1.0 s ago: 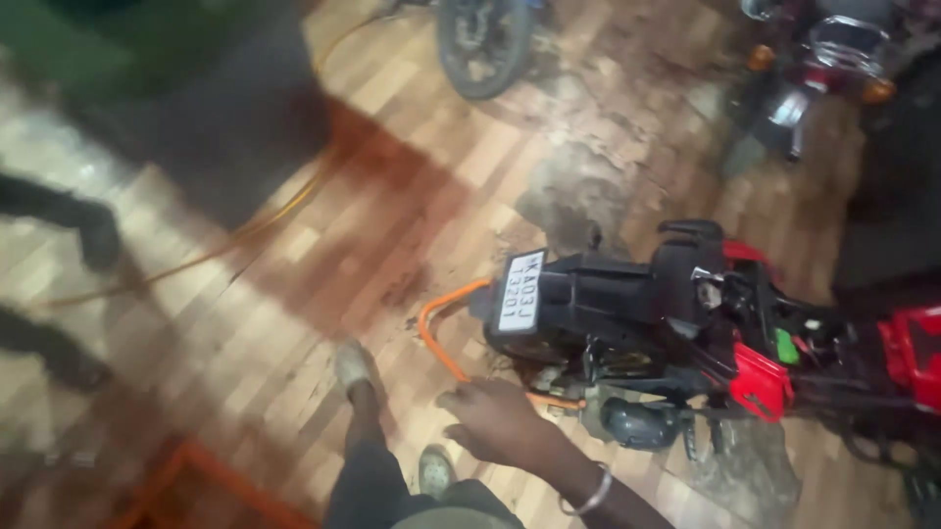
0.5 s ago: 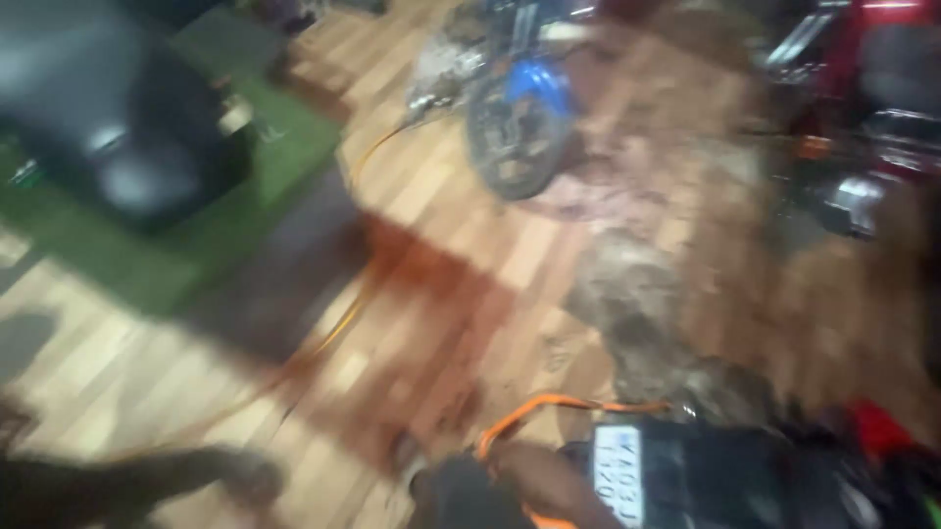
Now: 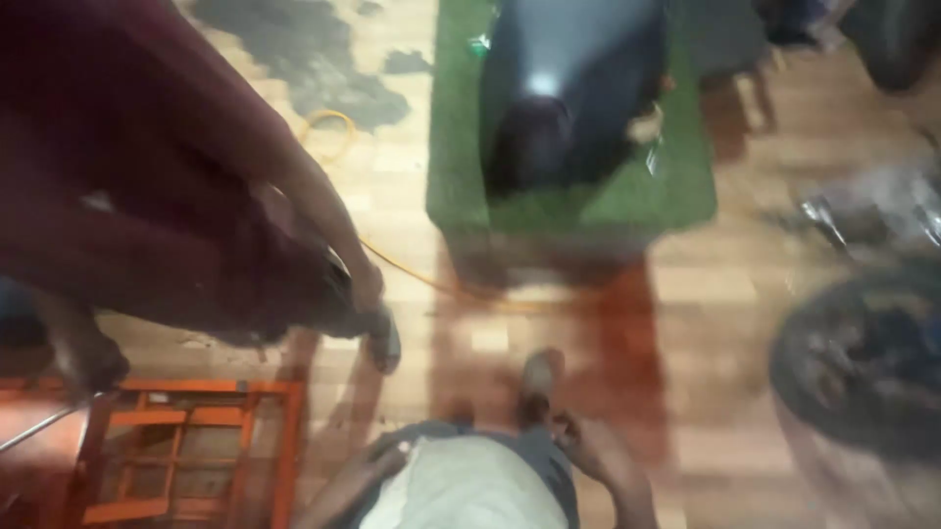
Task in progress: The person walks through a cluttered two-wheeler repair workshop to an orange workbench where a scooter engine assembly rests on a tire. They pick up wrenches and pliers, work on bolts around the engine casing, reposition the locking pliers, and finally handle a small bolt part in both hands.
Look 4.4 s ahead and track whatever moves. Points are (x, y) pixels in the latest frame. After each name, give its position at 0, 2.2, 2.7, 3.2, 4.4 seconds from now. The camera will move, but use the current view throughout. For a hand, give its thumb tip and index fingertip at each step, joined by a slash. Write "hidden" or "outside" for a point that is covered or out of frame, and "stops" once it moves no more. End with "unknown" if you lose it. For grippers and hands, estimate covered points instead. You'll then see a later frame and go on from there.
orange oil can: hidden (542, 56) (411, 223) (342, 419) (241, 487)
right hand: (555, 435)/(559, 419) (506, 34)/(506, 39) (463, 209)/(459, 214) (366, 394)/(365, 399) (310, 441)/(298, 449)

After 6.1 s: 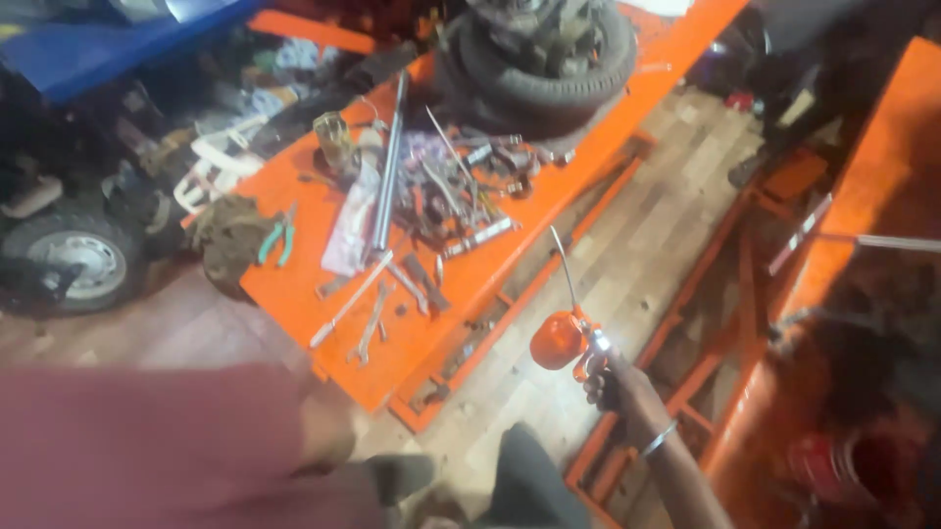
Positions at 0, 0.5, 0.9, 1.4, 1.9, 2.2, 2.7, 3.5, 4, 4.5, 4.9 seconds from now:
orange oil can: (560, 339) (568, 77) (563, 29) outside (554, 6) (553, 3) (550, 11) (551, 18) (553, 31) (434, 121) (427, 119)
right hand: (618, 350)/(594, 370) (617, 69)/(602, 98) outside/(596, 28) outside/(582, 26) (580, 0)/(582, 24) outside/(564, 20) (578, 10)/(569, 34) (583, 17)/(571, 39) (599, 49)/(587, 79) (456, 143)/(444, 161) (435, 138)/(428, 157)

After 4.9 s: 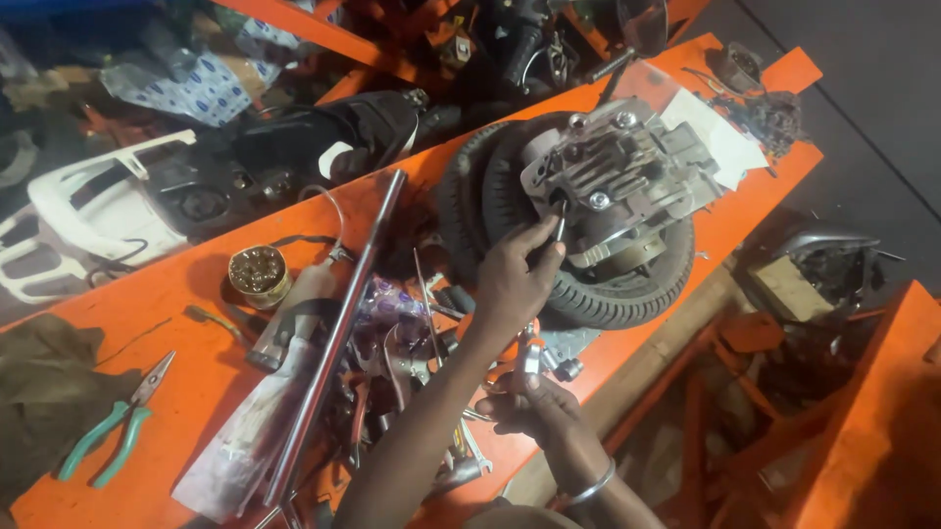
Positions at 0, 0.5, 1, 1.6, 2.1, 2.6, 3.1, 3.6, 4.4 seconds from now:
orange oil can: (525, 347) (520, 345) (524, 349) (523, 354) (530, 358) (635, 384) (716, 258) (713, 239) (837, 198)
left hand: (560, 247)/(553, 218) (562, 240)/(559, 217) (568, 253)/(559, 219) (562, 257)/(555, 225) (571, 256)/(561, 228) (547, 211)/(544, 196) (577, 220)/(575, 205) (575, 230)/(573, 214) (501, 223)/(509, 223)
right hand: (528, 386)/(500, 387) (517, 386)/(493, 379) (530, 392)/(498, 385) (526, 391)/(490, 391) (533, 395)/(495, 396) (717, 434)/(678, 435) (792, 257)/(760, 268) (778, 192)/(766, 221) (912, 201)/(881, 223)

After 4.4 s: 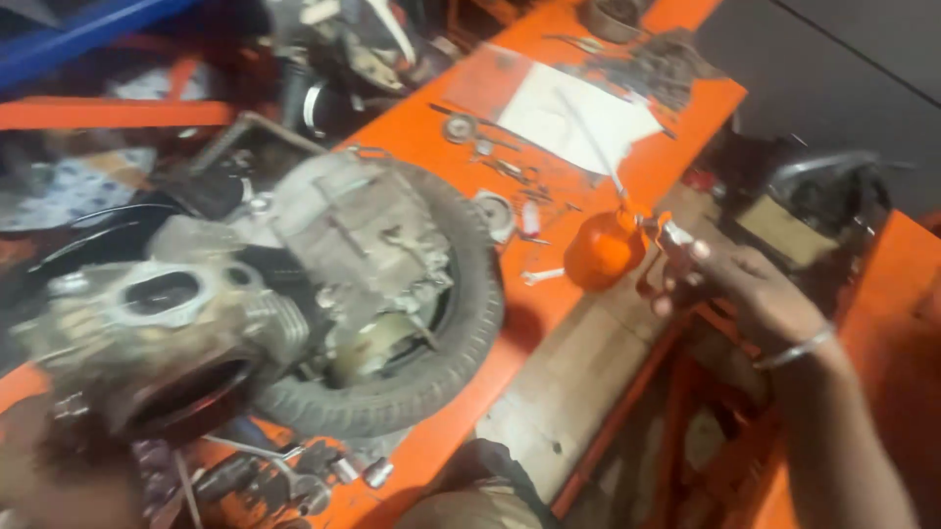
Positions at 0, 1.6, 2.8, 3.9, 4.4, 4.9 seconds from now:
orange oil can: (606, 250) hidden (583, 269) stops
silver ring wrench: hidden hidden (213, 514) outside outside outside
left hand: (76, 414)/(84, 412) outside outside (249, 528)/(260, 523) outside outside

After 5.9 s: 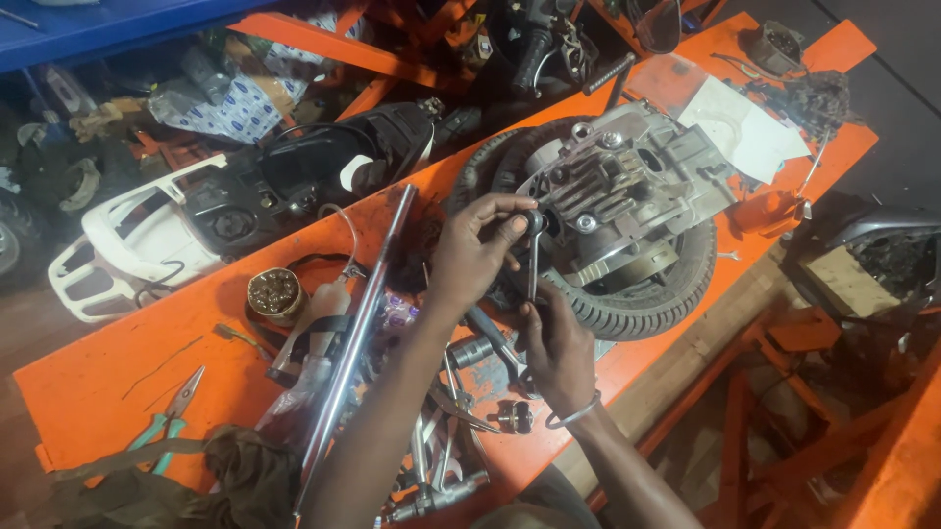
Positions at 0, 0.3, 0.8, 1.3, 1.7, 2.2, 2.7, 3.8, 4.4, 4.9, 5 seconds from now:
silver ring wrench: (532, 279) (536, 241) (541, 277) (558, 287) (549, 290) (563, 273) (560, 271) (592, 263) (589, 291) (542, 360) (548, 356)
small dark socket tool: (529, 222) (537, 224) hidden hidden hidden hidden hidden hidden (583, 239) hidden hidden
left hand: (528, 225)/(535, 207) (536, 241)/(534, 203) (565, 231)/(536, 211) (561, 218)/(528, 218) (554, 215)/(531, 219) (552, 202)/(529, 218) (557, 212)/(528, 213) (592, 213)/(560, 207) (586, 260)/(569, 229) (480, 392)/(458, 374) (422, 409)/(401, 394)
right hand: (526, 307)/(530, 281) (493, 295)/(517, 260) (532, 293)/(525, 283) (555, 300)/(542, 287) (546, 299)/(539, 284) (560, 293)/(554, 277) (556, 292)/(552, 288) (588, 283)/(573, 260) (590, 312)/(572, 293) (525, 375)/(518, 374) (529, 371)/(520, 367)

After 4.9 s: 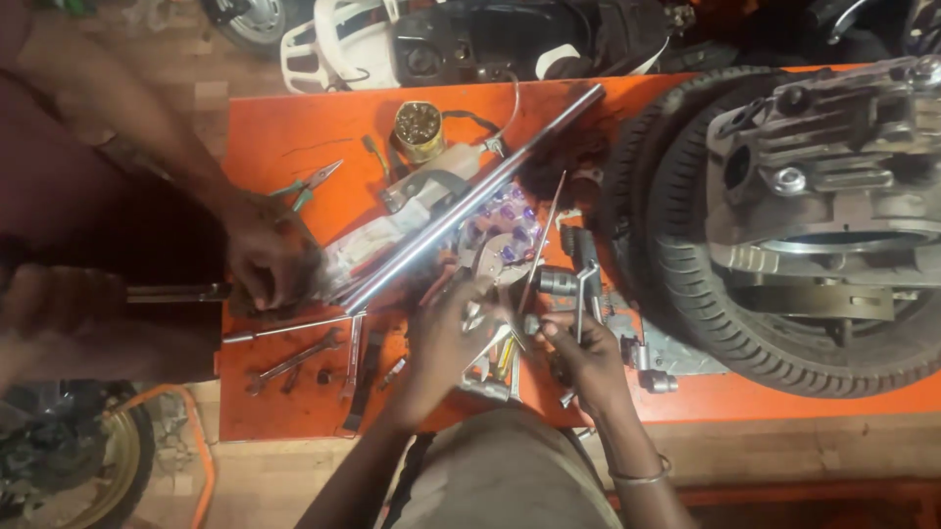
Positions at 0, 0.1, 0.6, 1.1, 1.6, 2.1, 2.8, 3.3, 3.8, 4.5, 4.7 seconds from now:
silver ring wrench: (578, 326) (587, 328) (590, 309) (555, 259) (554, 272) (546, 282) (555, 308) (531, 312) (557, 340) (582, 311) (567, 316)
red-handled pliers: hidden hidden (444, 292) (464, 301) (476, 308) (461, 303) (446, 284) (401, 290) stops
left hand: (496, 313)/(485, 286) (442, 300)/(431, 276) (439, 310)/(442, 284) (454, 346)/(464, 307) (466, 353)/(468, 308) (460, 333)/(460, 319) (464, 330)/(480, 311) (466, 319)/(445, 292) (473, 348)/(486, 327) (486, 403)/(515, 345) (489, 389)/(505, 342)
right hand: (551, 329)/(547, 326) (559, 329)/(554, 322) (555, 313)/(557, 299) (525, 259)/(524, 248) (523, 273)/(523, 265) (519, 284)/(516, 276) (533, 314)/(528, 303) (515, 336)/(529, 325) (516, 348)/(524, 340) (543, 330)/(543, 325) (540, 323)/(539, 315)

